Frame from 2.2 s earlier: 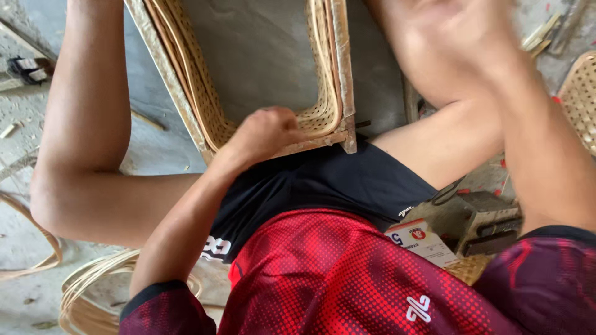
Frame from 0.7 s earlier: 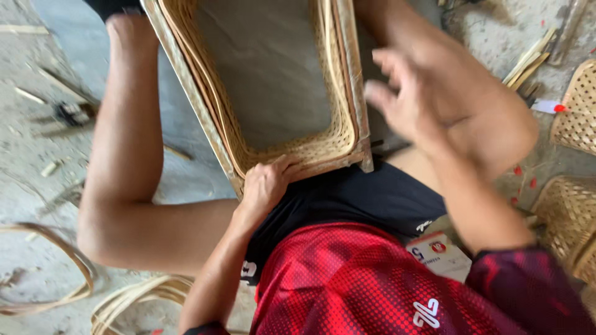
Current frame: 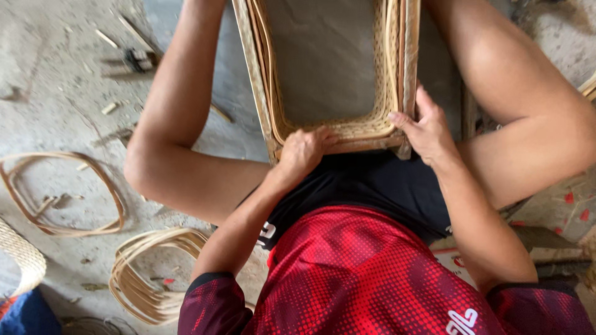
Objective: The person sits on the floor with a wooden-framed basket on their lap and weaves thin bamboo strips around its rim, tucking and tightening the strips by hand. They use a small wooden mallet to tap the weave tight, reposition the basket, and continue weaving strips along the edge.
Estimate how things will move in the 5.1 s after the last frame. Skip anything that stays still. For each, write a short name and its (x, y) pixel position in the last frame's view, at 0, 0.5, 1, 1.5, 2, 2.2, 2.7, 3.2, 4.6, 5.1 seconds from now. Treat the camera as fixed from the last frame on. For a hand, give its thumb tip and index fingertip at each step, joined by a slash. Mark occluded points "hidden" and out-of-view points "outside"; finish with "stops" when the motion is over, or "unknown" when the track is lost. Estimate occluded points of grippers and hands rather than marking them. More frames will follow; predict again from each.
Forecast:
woven basket in wooden frame: (328, 56) (322, 66) (321, 57) (314, 58) (324, 60) (328, 41) (308, 49) (280, 44) (328, 66) (324, 78)
left hand: (332, 138)/(330, 134) (338, 138)/(337, 126) (347, 160)/(344, 146) (345, 156)/(341, 149) (342, 150)/(344, 142) (343, 156)/(342, 131) (328, 160)/(327, 146) (293, 150)/(296, 142) (319, 139)/(321, 130) (346, 166)/(343, 151)
right hand: (387, 114)/(404, 75) (431, 86)/(450, 59) (392, 63)/(404, 27) (382, 48)/(395, 15) (391, 43)/(398, 7) (389, 34)/outside (532, 40)/(543, 19) outside unknown

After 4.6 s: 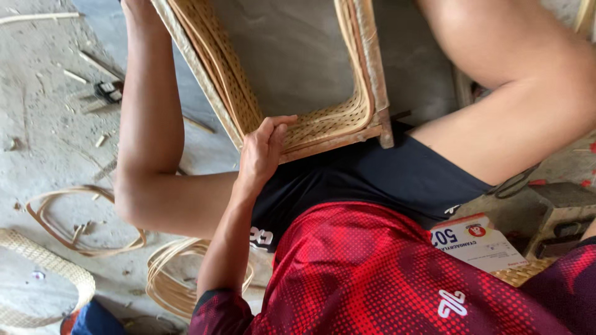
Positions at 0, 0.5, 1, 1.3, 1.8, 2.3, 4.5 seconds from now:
woven basket in wooden frame: (284, 51) (283, 64) (271, 38) (271, 42) (272, 25) (246, 50) (302, 31)
thin bamboo strip: hidden hidden (320, 54) (316, 41) (314, 34) hidden (321, 23)
left hand: (292, 132)/(293, 122) (327, 154)/(320, 139) (326, 150)/(319, 136) (326, 152)/(319, 136) (329, 141)/(321, 133) (301, 133)/(286, 143) (320, 147)/(312, 131)

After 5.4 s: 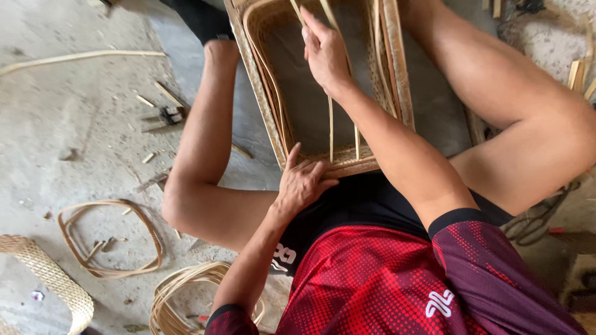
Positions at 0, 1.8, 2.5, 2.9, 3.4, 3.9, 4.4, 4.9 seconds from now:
woven basket in wooden frame: (321, 74) (319, 89) (314, 57) (318, 97) (311, 102) (317, 103) (303, 96) (315, 97)
thin bamboo strip: (350, 73) (350, 73) (342, 52) (340, 122) (336, 127) (340, 128) (322, 140) (338, 131)
thin bamboo strip: (329, 93) (313, 90) (314, 50) (326, 95) (321, 102) (324, 101) (298, 106) (314, 101)
left hand: (334, 176)/(326, 167) (311, 187)/(315, 176) (244, 125)/(255, 137) (234, 105)/(227, 96) (331, 160)/(331, 152) (330, 155)/(327, 152) (322, 179)/(316, 158) (330, 174)/(326, 153)
right hand: (302, 28)/(301, 2) (450, 46)/(452, 46) unknown

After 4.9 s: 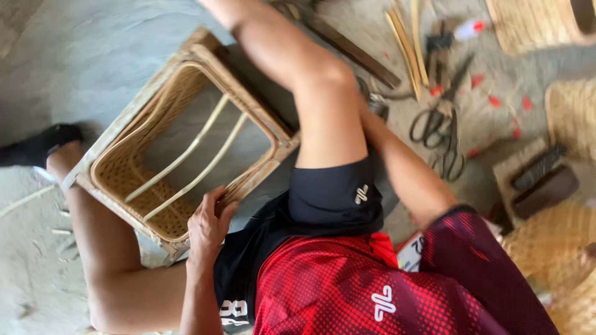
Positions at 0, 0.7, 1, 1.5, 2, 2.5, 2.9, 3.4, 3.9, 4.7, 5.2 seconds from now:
woven basket in wooden frame: (186, 149) (194, 150) (197, 149) (198, 151) (198, 154) (181, 155) (184, 147) (179, 148) (184, 146) (190, 135) (191, 136)
thin bamboo strip: (205, 170) (220, 159) (224, 156) (225, 159) (226, 160) (204, 181) (211, 167) (212, 159) (215, 156) stops
thin bamboo strip: (188, 152) (209, 137) (215, 132) (211, 139) (212, 142) (186, 161) (201, 148) (210, 134) (217, 129) (222, 131) (225, 131)
long knife with wooden handle: hidden (346, 147) (338, 139) (374, 180) (402, 133) (417, 100) (416, 120) hidden hidden hidden hidden
flat wooden mallet bar: (354, 51) (354, 51) (354, 51) (354, 51) (354, 51) (354, 51) (370, 30) (305, 102) (272, 118) (182, 37) (182, 1)
left hand: (234, 204)/(220, 189) (243, 183)/(236, 180) (247, 181)/(240, 175) (259, 195)/(239, 175) (257, 199)/(244, 186) (243, 211)/(230, 197) (250, 196)/(236, 186) (255, 190)/(240, 179) (254, 185)/(243, 179) (174, 85)/(150, 66) (161, 87)/(150, 72)
right hand: (322, 93)/(321, 75) (365, 156)/(340, 148) (358, 147)/(322, 148) (364, 180)/(332, 176) (428, 167)/(402, 141) (404, 94)/(405, 76) (367, 15)/outside (315, 109)/(291, 100) (288, 131)/(270, 124) (199, 78)/(183, 65) (188, 46)/(178, 29)

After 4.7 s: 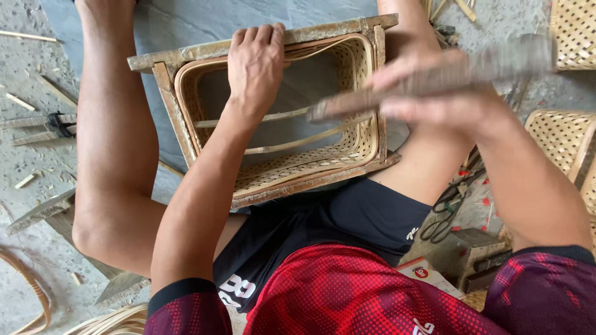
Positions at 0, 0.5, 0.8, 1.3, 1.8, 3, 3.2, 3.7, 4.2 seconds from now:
woven basket in wooden frame: (277, 114) (277, 114) (276, 110) (281, 116) (281, 116) (289, 112) stops
thin bamboo strip: (279, 115) (279, 116) (276, 117) (247, 112) (247, 112) (281, 121) (283, 123) (281, 125) (281, 117)
long knife with wooden handle: hidden hidden hidden hidden (456, 152) hidden hidden (343, 21) (339, 27)
flat wooden mallet bar: (438, 79) (442, 44) (435, 48) (499, 139) hidden hidden hidden hidden hidden
left hand: (279, 51)/(275, 20) (264, 43)/(268, 24) (265, 50)/(266, 24) (306, 111)/(302, 84) (287, 143)/(283, 132) (283, 57)/(274, 31) (282, 58)/(274, 33) (285, 60)/(268, 36) (274, 74)/(267, 22)
right hand: (385, 101)/(377, 79) (387, 64)/(389, 44) (385, 60)/(391, 41) (469, 69)/(479, 54) (440, 151)/(452, 144) (397, 23)/(382, 22) (399, 28)/(391, 28) (412, 39)/(409, 44) (412, 54)/(414, 60)

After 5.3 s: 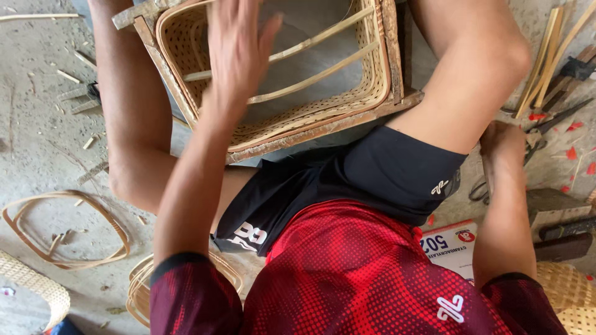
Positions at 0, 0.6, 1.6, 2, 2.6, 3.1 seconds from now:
woven basket in wooden frame: (277, 61) (277, 61) outside (274, 28) (281, 50) (282, 54)
thin bamboo strip: (298, 87) (298, 87) outside (269, 15) (230, 47) (226, 50)
thin bamboo strip: (287, 52) (287, 52) (256, 4) (283, 48) (289, 53) (291, 53)
left hand: (273, 41)/(268, 31) (217, 0)/outside (306, 113)/(309, 103) (321, 142)/(326, 131) (236, 129)/(187, 98) (273, 146)/(233, 102)
right hand: (505, 110)/(496, 117) (332, 156)/(326, 147) unknown

